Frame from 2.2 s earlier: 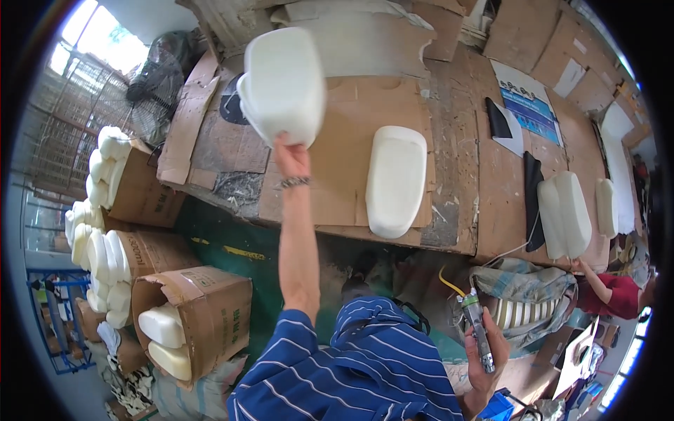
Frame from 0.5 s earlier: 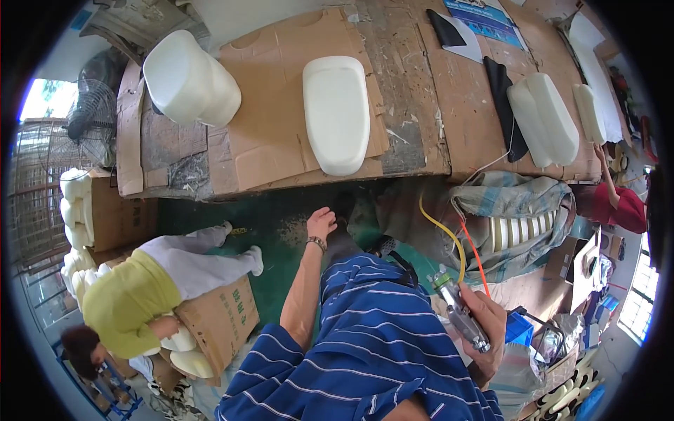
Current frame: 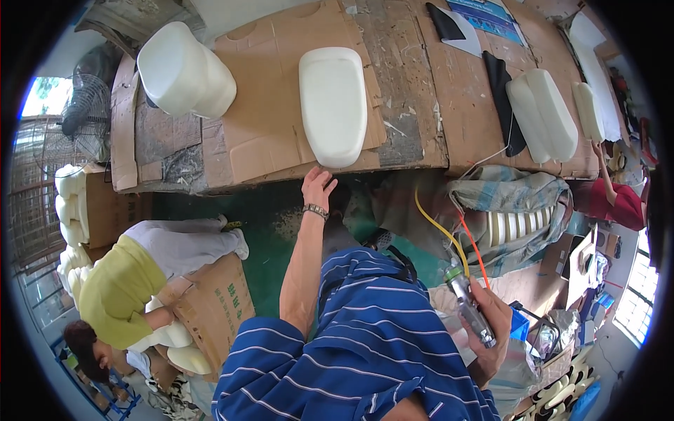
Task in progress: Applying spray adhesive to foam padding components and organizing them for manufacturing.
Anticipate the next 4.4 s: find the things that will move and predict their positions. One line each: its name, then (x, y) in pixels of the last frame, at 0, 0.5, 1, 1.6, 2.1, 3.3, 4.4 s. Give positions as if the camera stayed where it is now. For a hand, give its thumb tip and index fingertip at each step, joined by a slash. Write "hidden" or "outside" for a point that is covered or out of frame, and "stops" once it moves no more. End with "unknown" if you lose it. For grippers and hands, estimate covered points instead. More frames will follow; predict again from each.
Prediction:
metal spray gun with hoses: (470, 307) (487, 281) (467, 263) (425, 250) (404, 210) (429, 98) (429, 98)
white foam pad: (333, 106) (333, 104) (312, 92) (116, 133) (162, 141) (224, 148) (224, 148)
gray striped woven sack: (511, 210) (511, 210) (511, 210) (511, 210) (511, 210) (511, 210) (512, 232)
left hand: (325, 172)/(319, 167) (331, 165)/(328, 159) (315, 150)/(310, 139) (157, 188)/(152, 174) (178, 165)/(184, 161) (430, 210)/(434, 203) (458, 248)/(459, 241)
right hand: (462, 326)/(469, 282) (479, 292)/(496, 258) (461, 276)/(475, 239) (429, 262)/(433, 223) (405, 236)/(410, 184) (498, 217)/(502, 213) (499, 270)/(499, 268)

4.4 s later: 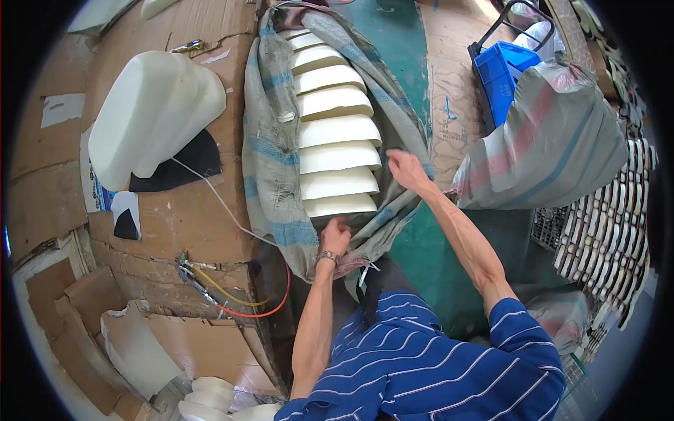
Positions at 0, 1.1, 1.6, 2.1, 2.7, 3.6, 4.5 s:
stack of white foam pads: (338, 168) (337, 195) (389, 217) (202, 338) (194, 375) (194, 371) (192, 396)
gray striped woven sack: (326, 147) (274, 329) stops
left hand: (346, 231)/(342, 219) (298, 245)/(308, 233) (304, 223)/(330, 200) (202, 340)/(204, 313) (210, 367)/(213, 354) (209, 373)/(205, 356) outside/(228, 410)
right hand: (390, 159)/(389, 153) (354, 151)/(352, 146) (509, 283)/(519, 194) (336, 344)/(286, 211) (200, 404)/(181, 378) (179, 366)/(182, 356) (207, 283)/(194, 262)

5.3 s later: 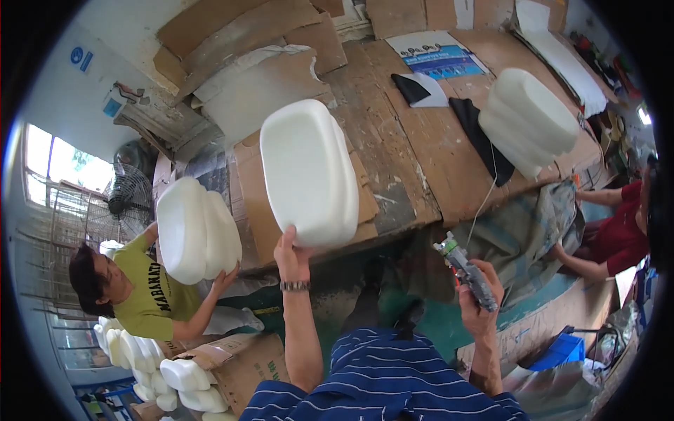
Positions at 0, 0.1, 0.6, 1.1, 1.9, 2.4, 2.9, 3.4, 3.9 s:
metal spray gun with hoses: (467, 272) (481, 293) (470, 339) (428, 363) (393, 357) (423, 361) (438, 365) (448, 370) (462, 352)
left hand: (292, 226)/(300, 220) (294, 222)/(300, 218) (301, 224)/(312, 220) (313, 229)/(314, 224) (314, 233)/(315, 228) (313, 233)/(315, 228) (309, 235)/(314, 229) (307, 236)/(314, 231) (309, 233)/(305, 225)
right hand: (468, 283)/(465, 268) (476, 301)/(475, 286) (461, 353)/(495, 301) (426, 370)/(446, 327) (401, 365)/(416, 322) (425, 368)/(445, 329) (434, 377)/(456, 337) (447, 384)/(468, 343) (448, 365)/(477, 319)

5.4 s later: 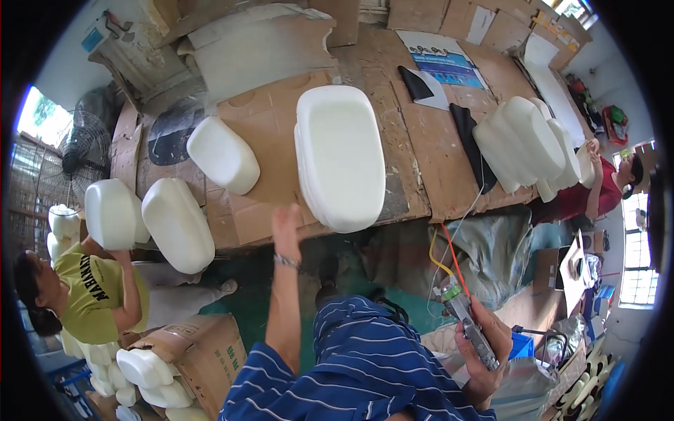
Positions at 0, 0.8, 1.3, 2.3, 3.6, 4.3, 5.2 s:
metal spray gun with hoses: (470, 326) (476, 338) (471, 352) (492, 340) (453, 325) (470, 341) (483, 335)
white foam pad: (343, 155) (335, 150) (335, 152) (337, 153) (205, 148) stops
left hand: (295, 208)/(283, 206) (339, 222)/(333, 217) (337, 221)/(333, 217) (335, 222)/(329, 216) (333, 226)/(321, 217) (329, 221)/(324, 216) (329, 220)/(324, 215)
right hand: (461, 334)/(479, 296) (470, 345)/(485, 312) (466, 360)/(480, 325) (484, 347)/(499, 316) (453, 331)/(465, 294) (465, 350)/(478, 316) (475, 347)/(488, 314)

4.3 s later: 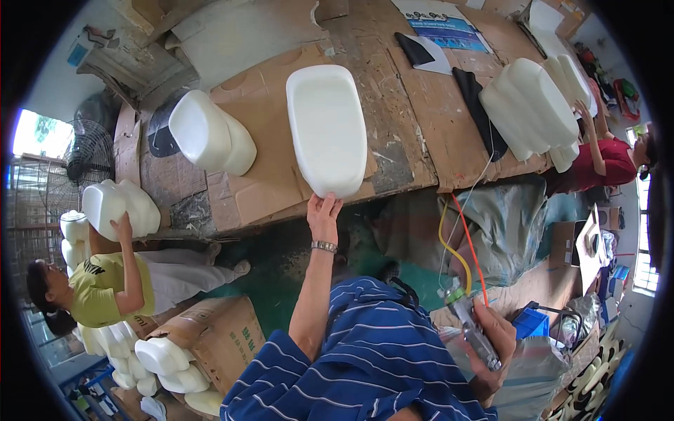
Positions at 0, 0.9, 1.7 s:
metal spray gun with hoses: (471, 326) (487, 321) (458, 295)
white foam pad: (326, 129) (327, 128) (223, 114)
left hand: (328, 194)/(324, 188) (328, 192)/(324, 188) (226, 157)/(225, 149)
right hand: (465, 336)/(481, 299) (478, 333)/(493, 296) (457, 309)/(468, 270)

